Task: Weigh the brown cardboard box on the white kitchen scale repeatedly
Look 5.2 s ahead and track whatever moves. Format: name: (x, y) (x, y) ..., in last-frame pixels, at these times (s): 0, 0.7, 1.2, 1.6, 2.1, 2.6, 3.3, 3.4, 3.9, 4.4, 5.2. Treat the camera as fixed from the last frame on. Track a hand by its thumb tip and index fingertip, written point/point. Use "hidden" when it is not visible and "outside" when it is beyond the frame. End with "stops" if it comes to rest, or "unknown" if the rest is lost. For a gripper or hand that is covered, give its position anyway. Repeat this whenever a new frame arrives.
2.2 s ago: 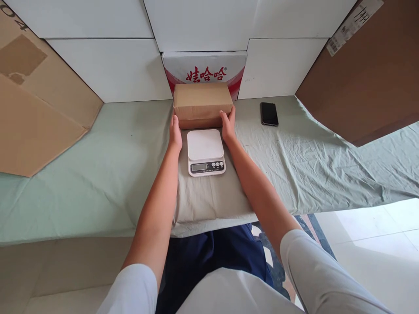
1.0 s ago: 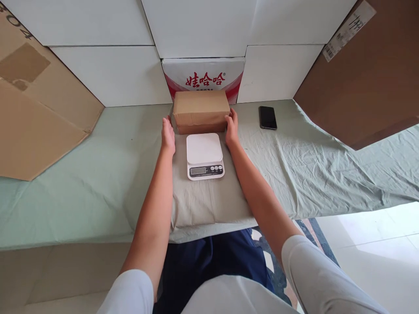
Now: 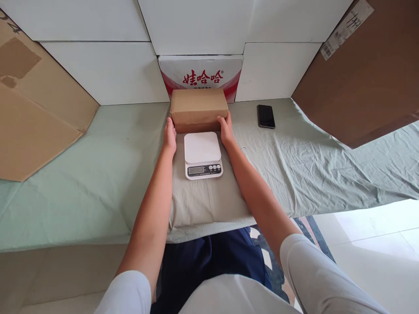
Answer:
small brown cardboard box: (199, 110) (197, 107) (200, 126) (201, 130) stops
left hand: (166, 114)/(177, 112) (164, 114)/(174, 110) (156, 159)/(169, 137) (159, 164)/(173, 142) (159, 163)/(174, 142) (160, 163)/(174, 142) (142, 163)/(155, 139) (142, 164)/(155, 140) (145, 164)/(157, 140) (149, 164)/(160, 140) (151, 164)/(162, 140)
right hand: (219, 114)/(220, 106) (219, 110)/(220, 101) (226, 148)/(231, 124) (229, 150)/(233, 128) (229, 151)/(234, 127) (228, 150)/(231, 129) (249, 140)/(254, 122) (248, 140)/(252, 123) (248, 139)/(247, 125) (247, 139)/(244, 126) (245, 141)/(242, 127)

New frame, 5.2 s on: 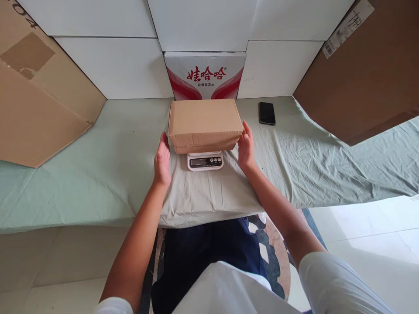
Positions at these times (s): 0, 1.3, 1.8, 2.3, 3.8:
small brown cardboard box: (205, 126) (205, 126) (205, 126) (206, 127) (200, 105)
right hand: (245, 134)/(243, 122) (245, 134)/(240, 122) (245, 134)/(240, 122) (245, 135)/(239, 122) (223, 107)/(222, 101)

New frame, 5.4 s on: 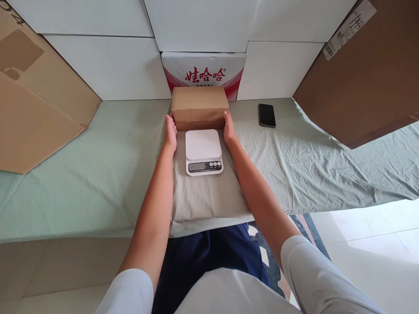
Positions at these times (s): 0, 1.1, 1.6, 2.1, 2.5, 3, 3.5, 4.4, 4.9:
small brown cardboard box: (200, 108) (201, 126) (204, 128) stops
left hand: (164, 112)/(176, 109) (159, 158)/(174, 138) (162, 160)/(176, 139) (163, 159)/(176, 138) (162, 159)/(175, 138) (138, 158)/(148, 134) (140, 157)/(148, 135) (141, 159)/(152, 134) (143, 158)/(153, 134)

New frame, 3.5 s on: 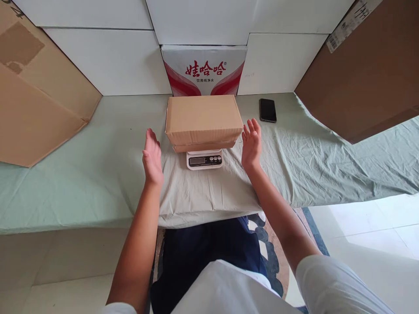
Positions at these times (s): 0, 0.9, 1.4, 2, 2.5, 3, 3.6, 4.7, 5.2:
small brown cardboard box: (204, 123) (204, 123) (204, 123) (204, 123) (204, 123) (204, 123) (204, 123) (200, 93) (200, 101)
left hand: (141, 150)/(149, 129) (142, 151)/(153, 128) (144, 151)/(154, 128) (147, 152)/(156, 128) (154, 152)/(161, 129) (158, 153)/(164, 130) (161, 153)/(164, 130) (158, 116)/(167, 97) (169, 108)/(173, 104)
right hand: (253, 131)/(252, 119) (252, 130)/(246, 120) (250, 131)/(244, 121) (249, 131)/(242, 121) (248, 131)/(240, 121) (247, 131)/(238, 121) (246, 132)/(238, 121) (238, 104)/(237, 85) (228, 102)/(227, 93)

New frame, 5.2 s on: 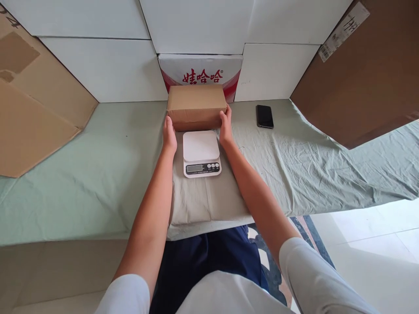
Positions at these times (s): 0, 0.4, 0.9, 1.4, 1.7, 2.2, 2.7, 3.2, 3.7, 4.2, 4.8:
small brown cardboard box: (197, 107) (198, 109) (197, 109) (197, 109) (196, 109) (195, 100) (201, 128) stops
left hand: (166, 115)/(170, 111) (160, 113)/(168, 108) (124, 118)/(137, 111) (159, 115)/(168, 111) (165, 115)/(174, 113) (159, 119)/(168, 109) (167, 165)/(172, 142) (167, 165)/(170, 141) (169, 163)/(171, 140) (164, 163)/(165, 139) (155, 164)/(155, 140)
right hand: (225, 109)/(224, 100) (228, 110)/(229, 103) (254, 110)/(251, 105) (225, 114)/(220, 107) (220, 113)/(218, 106) (228, 111)/(227, 93) (233, 149)/(233, 128) (232, 148)/(232, 129) (231, 148)/(232, 129) (236, 147)/(240, 127) (242, 146)/(243, 128)

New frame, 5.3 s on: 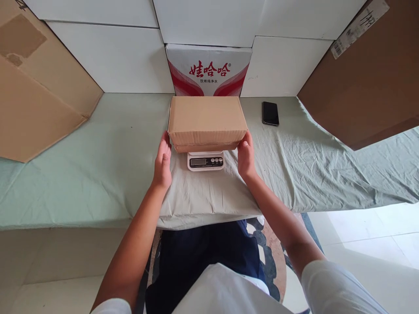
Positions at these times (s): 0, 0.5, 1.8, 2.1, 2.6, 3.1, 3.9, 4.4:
small brown cardboard box: (208, 124) (207, 123) (207, 122) (206, 116) (201, 99) (203, 103) stops
left hand: (165, 154)/(167, 131) (166, 154)/(168, 131) (170, 154)/(177, 133) (169, 146)/(177, 128) (166, 103)/(176, 102) (140, 106)/(152, 104) (151, 104)/(164, 104) (170, 105)/(179, 103)
right hand: (243, 142)/(240, 125) (242, 141)/(235, 130) (239, 142)/(234, 127) (237, 133)/(235, 118) (228, 103)/(227, 104) (263, 101)/(260, 93) (239, 105)/(233, 104) (227, 109)/(228, 100)

